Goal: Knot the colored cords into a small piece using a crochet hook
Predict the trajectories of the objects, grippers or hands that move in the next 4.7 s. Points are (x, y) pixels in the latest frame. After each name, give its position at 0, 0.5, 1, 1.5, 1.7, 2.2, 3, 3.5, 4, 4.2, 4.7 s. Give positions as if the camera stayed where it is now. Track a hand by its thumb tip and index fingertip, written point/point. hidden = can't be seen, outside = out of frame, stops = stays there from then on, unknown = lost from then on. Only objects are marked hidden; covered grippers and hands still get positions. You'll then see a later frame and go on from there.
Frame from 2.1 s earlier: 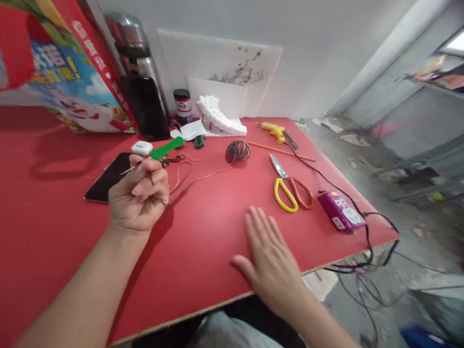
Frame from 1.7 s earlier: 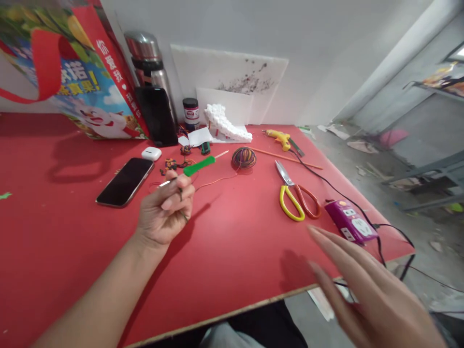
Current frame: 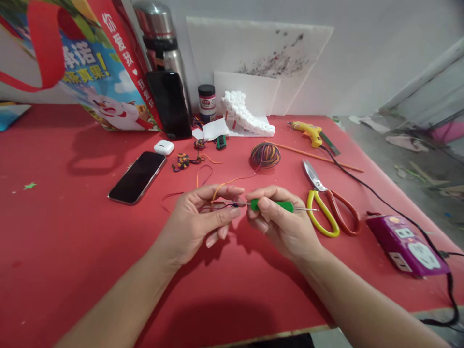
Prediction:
green-handled crochet hook: (272, 206) (270, 205) (269, 207) (273, 209) (273, 210) (271, 216) (278, 221) (275, 223) (275, 225) stops
small knotted piece of colored cord: (235, 205) (235, 208) (237, 212) (241, 214) (242, 215) (239, 214) (240, 217) stops
left hand: (248, 210)/(243, 195) (243, 211)/(242, 196) (247, 216)/(248, 198) (242, 199)/(248, 198) (248, 210)/(247, 199) (241, 213)/(243, 196) (233, 190)/(233, 182) (235, 190)/(223, 204) (229, 182)/(235, 197) (232, 184)/(239, 183) (237, 191)/(243, 193)
right hand: (257, 199)/(251, 199) (255, 195)/(250, 200) (253, 198)/(250, 204) (243, 209)/(249, 204) (243, 209)/(248, 206) (244, 209)/(240, 209) (249, 212)/(244, 216) (247, 215)/(240, 218) (246, 216)/(240, 221) (248, 216)/(240, 220) (250, 216)/(242, 219)

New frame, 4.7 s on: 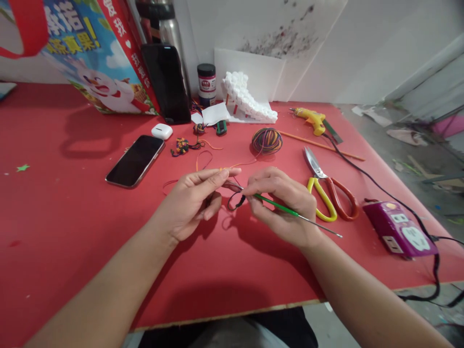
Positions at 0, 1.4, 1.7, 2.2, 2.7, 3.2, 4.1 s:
green-handled crochet hook: (278, 206) (278, 200) (270, 207) (271, 213) (280, 209) (284, 199) (288, 211)
small knotted piece of colored cord: (239, 200) (239, 214) (232, 223) (231, 224) (237, 219) (241, 201) (239, 216)
left hand: (237, 172)/(243, 175) (247, 176)/(248, 171) (238, 176)/(235, 167) (237, 171)/(234, 177) (246, 188)/(245, 188) (248, 189)/(243, 203) (248, 212)/(229, 209)
right hand: (250, 197)/(242, 199) (243, 202)/(244, 203) (237, 212)/(237, 216) (238, 216)/(237, 221) (245, 210)/(243, 215) (250, 197)/(250, 198) (249, 211)/(248, 217)

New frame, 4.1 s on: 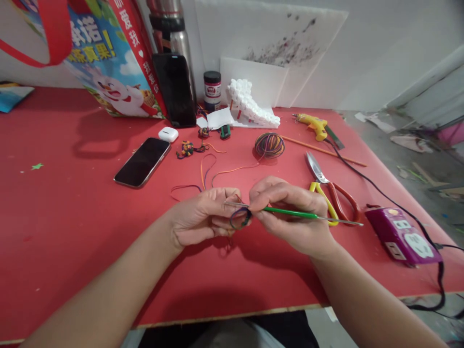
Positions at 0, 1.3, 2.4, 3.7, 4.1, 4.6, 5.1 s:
green-handled crochet hook: (290, 213) (281, 220) (279, 237) (279, 222) (272, 223) (276, 220) (275, 219)
small knotted piece of colored cord: (243, 217) (241, 204) (236, 212) (242, 204) (241, 202) (245, 197) (249, 198)
left hand: (251, 212)/(232, 210) (250, 197)/(247, 190) (245, 181)/(241, 194) (247, 202)/(253, 161) (249, 187)/(252, 162) (251, 186)/(253, 171) (257, 193)/(261, 173)
right hand: (253, 211)/(251, 217) (254, 207)/(245, 206) (250, 220)/(242, 218) (256, 201)/(239, 196) (248, 202)/(241, 200) (252, 196)/(246, 194) (252, 198)/(246, 195)

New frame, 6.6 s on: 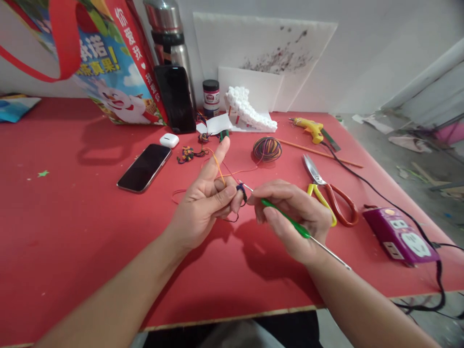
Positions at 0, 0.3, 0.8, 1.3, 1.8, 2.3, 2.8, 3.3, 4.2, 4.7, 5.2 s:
green-handled crochet hook: (287, 218) (285, 213) (294, 204) (297, 209) (270, 229) (268, 230) (271, 231) (270, 230) (294, 218) (293, 202) (284, 211)
small knotted piece of colored cord: (241, 192) (240, 192) (239, 204) (242, 205) (244, 191) (246, 193) (247, 191) (246, 191) (245, 197) (239, 207) (242, 201)
left hand: (244, 184)/(229, 136) (242, 186)/(232, 143) (244, 195)/(250, 159) (246, 195)/(250, 163) (248, 188)/(242, 157) (249, 190)/(243, 155) (249, 189)/(229, 153) (251, 192)/(238, 155) (247, 196)/(251, 158) (236, 202)/(254, 171) (247, 198)/(252, 164)
right hand: (261, 206)/(254, 200) (263, 202)/(252, 194) (274, 198)/(264, 201) (269, 202)/(260, 209) (249, 212)/(237, 200) (248, 209)/(240, 200) (250, 208)/(241, 201) (248, 210)/(241, 202) (261, 201)/(256, 204) (273, 191)/(266, 203) (256, 200)/(246, 192)

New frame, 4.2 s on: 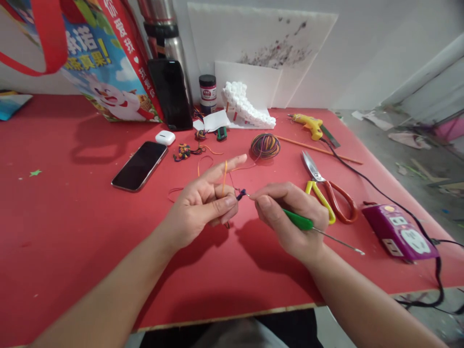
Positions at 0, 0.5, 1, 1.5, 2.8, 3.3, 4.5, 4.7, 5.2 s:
green-handled crochet hook: (291, 217) (290, 201) (281, 210) (282, 209) (270, 218) (276, 219) (279, 216) stops
small knotted piece of colored cord: (241, 195) (234, 206) (238, 199) (238, 203) stops
left hand: (243, 195)/(247, 155) (231, 201)/(250, 168) (243, 197)/(249, 162) (241, 197)/(246, 167) (252, 197)/(235, 154) (245, 187)/(238, 158) (246, 196)/(246, 168) (250, 196)/(245, 170) (251, 200)/(237, 155)
right hand: (257, 200)/(252, 202) (269, 190)/(263, 202) (252, 199)/(241, 190) (251, 199)/(237, 199) (247, 210)/(228, 193) (252, 203)/(234, 205) (247, 201)/(230, 196) (246, 203)/(229, 194) (250, 202)/(242, 191)

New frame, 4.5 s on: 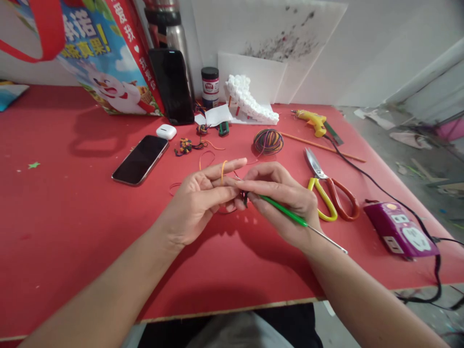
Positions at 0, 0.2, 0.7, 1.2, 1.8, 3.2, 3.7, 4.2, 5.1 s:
green-handled crochet hook: (283, 211) (283, 211) (284, 208) (279, 205) (272, 202) (295, 197) (283, 193) (290, 190) (262, 220)
small knotted piece of colored cord: (244, 198) (247, 201) (243, 201) (241, 191) (241, 192) (224, 195) (236, 203) (235, 198) (233, 193)
left hand: (250, 190)/(249, 162) (254, 190)/(249, 164) (254, 194)/(240, 149) (248, 188)/(229, 146) (254, 184)/(234, 140) (237, 192)/(231, 146) (248, 198)/(243, 156) (245, 194)/(237, 156) (246, 189)/(232, 162)
right hand: (250, 196)/(233, 189) (249, 197)/(233, 187) (254, 197)/(246, 185) (256, 198)/(248, 185) (251, 193)/(244, 184) (274, 194)/(263, 187) (273, 186)/(260, 189) (271, 185)/(263, 188) (242, 207)/(228, 195)

